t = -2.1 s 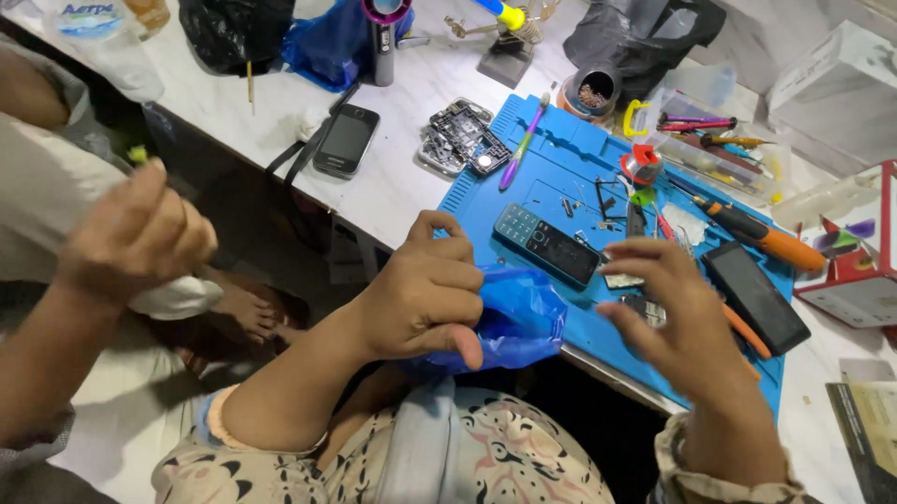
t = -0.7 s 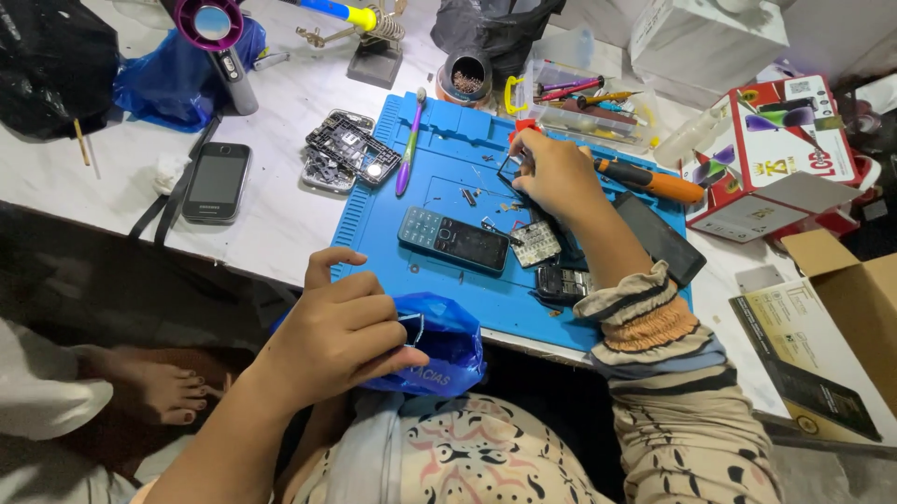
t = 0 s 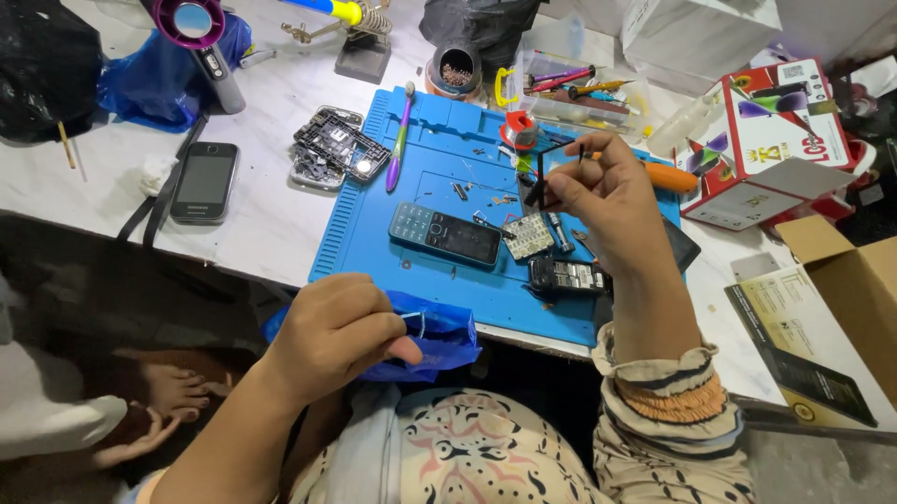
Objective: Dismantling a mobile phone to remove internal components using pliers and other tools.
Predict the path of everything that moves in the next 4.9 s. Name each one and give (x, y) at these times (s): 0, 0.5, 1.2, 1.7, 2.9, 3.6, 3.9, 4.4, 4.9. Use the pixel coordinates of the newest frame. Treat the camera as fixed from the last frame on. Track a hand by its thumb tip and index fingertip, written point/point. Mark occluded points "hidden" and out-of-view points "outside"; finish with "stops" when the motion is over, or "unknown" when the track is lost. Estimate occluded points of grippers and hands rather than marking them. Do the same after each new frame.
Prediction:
blue plastic bag: (423, 336) (404, 317) (420, 336) (423, 338) (405, 343) (507, 378) (534, 395) (478, 351) (482, 359)
small translucent plastic film: (570, 182) (570, 182) (565, 176) (531, 142) (448, 335) hidden hidden hidden hidden
qwerty phone keypad: (527, 235) (527, 235) (527, 235) (527, 235) (527, 235) (527, 235) (527, 235) (539, 221) (526, 274)
left hand: (431, 351)/(397, 338) (434, 377)/(410, 358) (413, 370)/(384, 344) (417, 367)/(389, 341) (492, 441)/(470, 399) (570, 470)/(547, 427) (531, 453)/(494, 406) (472, 451)/(442, 384) (479, 415)/(447, 378)
right hand: (554, 179)/(568, 151) (408, 338)/(391, 313) (570, 185)/(574, 169) (529, 151)/(540, 149) (427, 372)/(448, 383) (516, 398)/(504, 371) (565, 268)/(572, 243) (570, 221)/(569, 228) (559, 263)/(562, 275)

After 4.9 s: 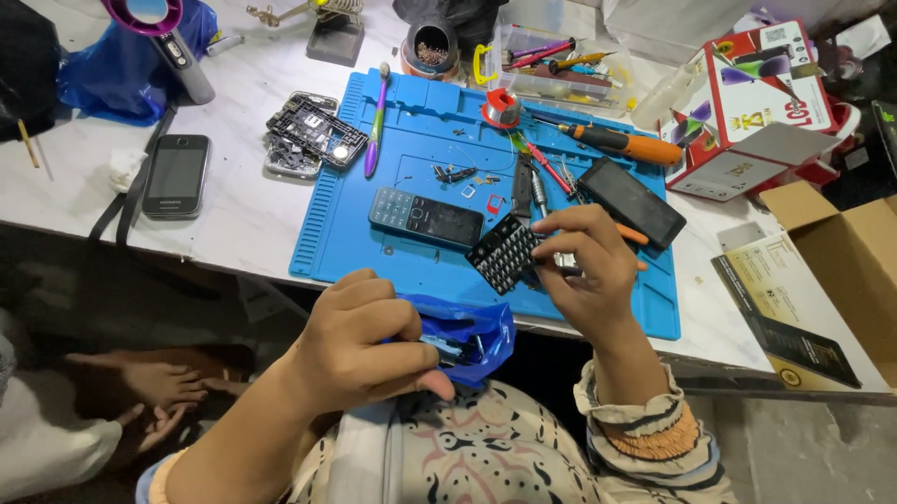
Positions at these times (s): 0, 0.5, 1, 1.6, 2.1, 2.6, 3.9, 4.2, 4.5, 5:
blue plastic bag: (455, 340) (441, 341) (421, 344) (760, 434) (833, 468) (736, 491) hidden (622, 385) (622, 385) hidden
qwerty phone keypad: (503, 253) (402, 189) (320, 137) stops
left hand: (451, 395)/(422, 360) (433, 389)/(407, 359) (427, 356)/(408, 329) (445, 245)/(447, 205) (474, 201)/(475, 179) (519, 356)/(557, 327) (373, 272)/(377, 251) (337, 226)/(351, 197) (380, 304)/(370, 274) (389, 307)/(359, 291)
right hand: (536, 240)/(539, 252) (366, 115)/(366, 121) (455, 416)/(383, 292) (782, 471)/(813, 474) (684, 438)/(664, 433) (741, 475)/(739, 497) (567, 421)/(577, 410) (597, 416)/(604, 400) (670, 415)/(659, 403) (613, 359)/(644, 335)

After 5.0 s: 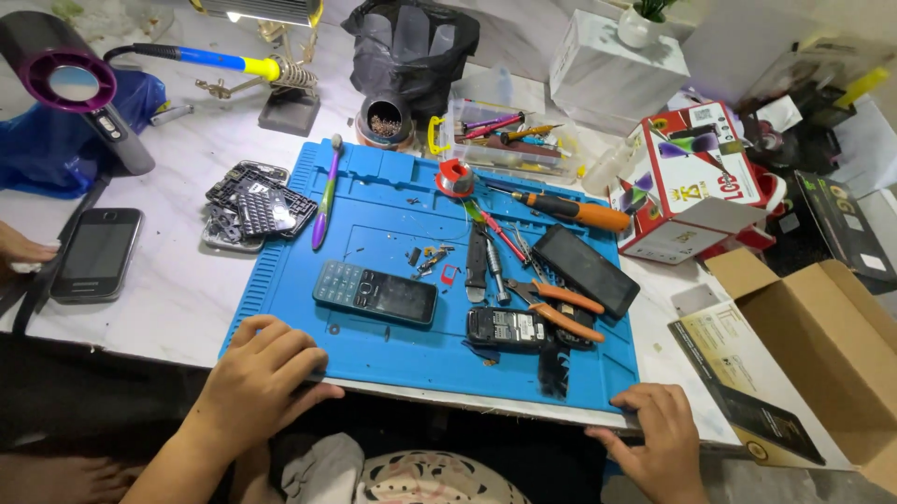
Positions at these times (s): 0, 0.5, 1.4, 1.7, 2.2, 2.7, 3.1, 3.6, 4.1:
left hand: (347, 388)/(314, 370) (348, 384)/(314, 375) (423, 114)/(423, 57) (407, 106)/(518, 116) (352, 85)/(467, 75) (359, 89)/(478, 99) (474, 169)/(509, 144) (527, 221)/(528, 204) (518, 198)/(508, 200)
right hand: (589, 429)/(619, 402) (590, 435)/(617, 410) (525, 264)/(460, 113) (449, 245)/(436, 169) (650, 155)/(558, 131) (654, 166)/(562, 151) (635, 171)/(541, 169) (533, 212)/(493, 228) (520, 195)/(509, 185)

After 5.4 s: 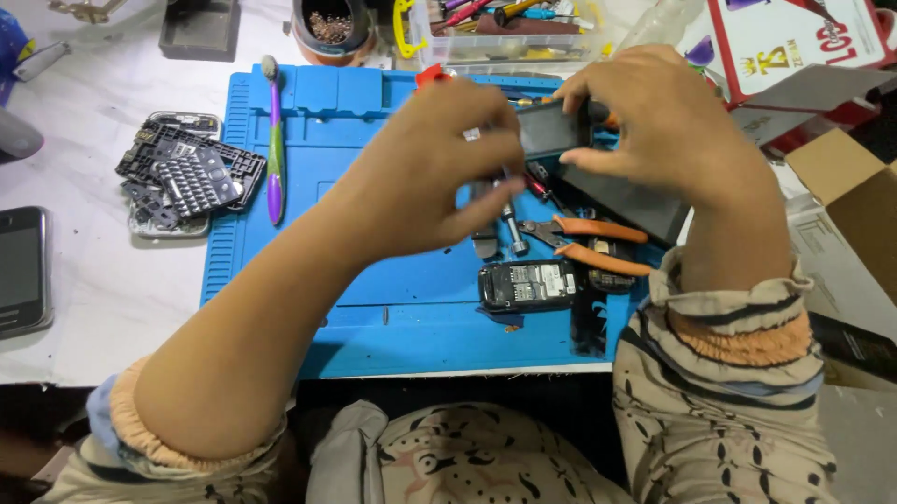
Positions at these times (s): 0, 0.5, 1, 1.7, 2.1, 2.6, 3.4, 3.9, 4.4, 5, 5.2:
teal keypad phone: (530, 133) (559, 109) (561, 97) stops
black flip phone: (528, 284) (537, 293) (492, 144) (475, 88) (475, 72) (500, 150) (479, 180) (485, 171) (478, 164) (417, 79) (413, 76)
silver and black precision screwdriver: (512, 224) (512, 224) (512, 224) (512, 224) (512, 224) (512, 224) (512, 224) (512, 224) (512, 224) (503, 186) (530, 149)
left hand: (519, 188)/(508, 175) (508, 320)/(553, 271) (494, 187)/(504, 117) (477, 128)/(460, 49) (446, 73)/(451, 40) (498, 127)/(520, 175) (491, 126)/(540, 193) (487, 116)/(550, 174) (476, 104)/(544, 160) (389, 41)/(458, 24) (378, 19)/(452, 21)
right hand: (567, 164)/(574, 118) (609, 125)/(603, 100) (540, 157)/(533, 123) (510, 137)/(568, 55) (583, 75)/outside (586, 77)/(625, 41) (566, 59)/(540, 66) (533, 91)/(500, 79) (536, 117)/(506, 109) (523, 213)/(518, 174) (555, 158)/(540, 143)

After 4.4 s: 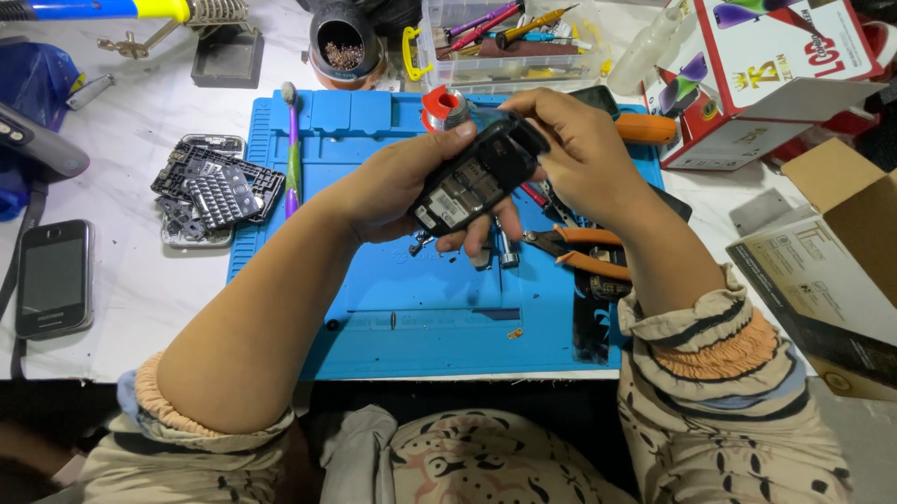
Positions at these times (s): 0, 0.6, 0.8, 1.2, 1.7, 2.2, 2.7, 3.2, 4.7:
black flip phone: (476, 179) (420, 102) (416, 100) (422, 105) (438, 114) (458, 108) (444, 131) (458, 133) (446, 132)
silver and black precision screwdriver: (505, 246) (502, 199) (525, 163) (528, 129) (524, 137) (522, 132) (525, 145) (526, 146) (533, 143)
left hand: (470, 124)/(537, 174) (394, 69)/(457, 52) (383, 51)/(451, 49) (394, 54)/(463, 65) (416, 69)/(481, 80) (444, 96)/(474, 125) (425, 83)/(491, 92) (442, 97)/(496, 105) (418, 79)/(496, 90)
right hand: (532, 135)/(504, 128) (524, 225)/(519, 188) (553, 172)/(540, 158) (524, 136)/(524, 108) (517, 144)/(518, 112) (523, 131)/(516, 150) (513, 147)/(522, 127) (512, 158)/(530, 150) (514, 150)/(544, 146)

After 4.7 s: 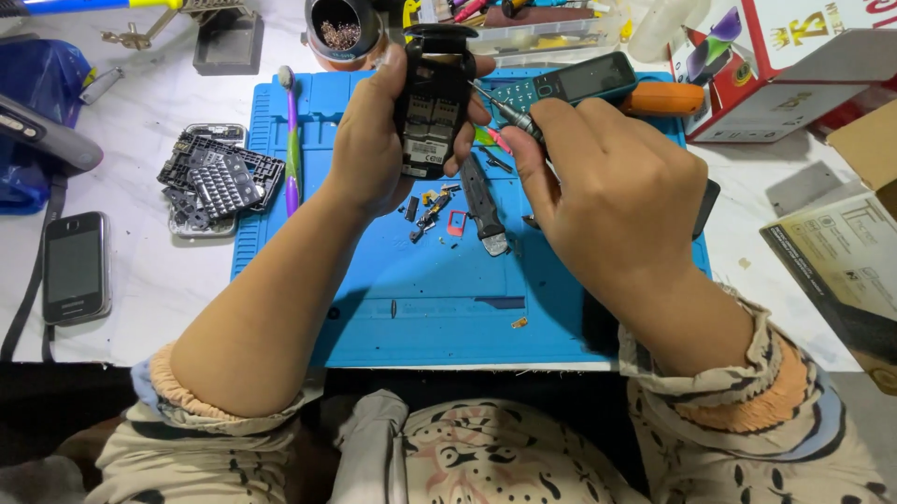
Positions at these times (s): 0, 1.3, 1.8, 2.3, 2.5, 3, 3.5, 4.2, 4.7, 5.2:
black flip phone: (435, 109) (456, 117) (463, 104) (452, 94) (449, 92) (444, 91) (435, 93) (429, 97) (445, 93) (453, 88)
left hand: (398, 52)/(490, 61) (436, 76)/(502, 84) (444, 86)/(482, 127) (430, 71)/(469, 110) (428, 69)/(466, 106) (424, 67)/(461, 100) (413, 61)/(461, 92) (408, 55)/(465, 63) (425, 68)/(468, 97) (430, 71)/(471, 109)
right hand: (506, 126)/(540, 120) (526, 119)/(564, 167) (529, 113)/(553, 139) (519, 126)/(546, 123) (513, 109)/(531, 116) (509, 115)/(526, 123) (505, 133)/(519, 102) (506, 134)/(513, 103) (505, 128)/(517, 108) (514, 111)/(529, 126)

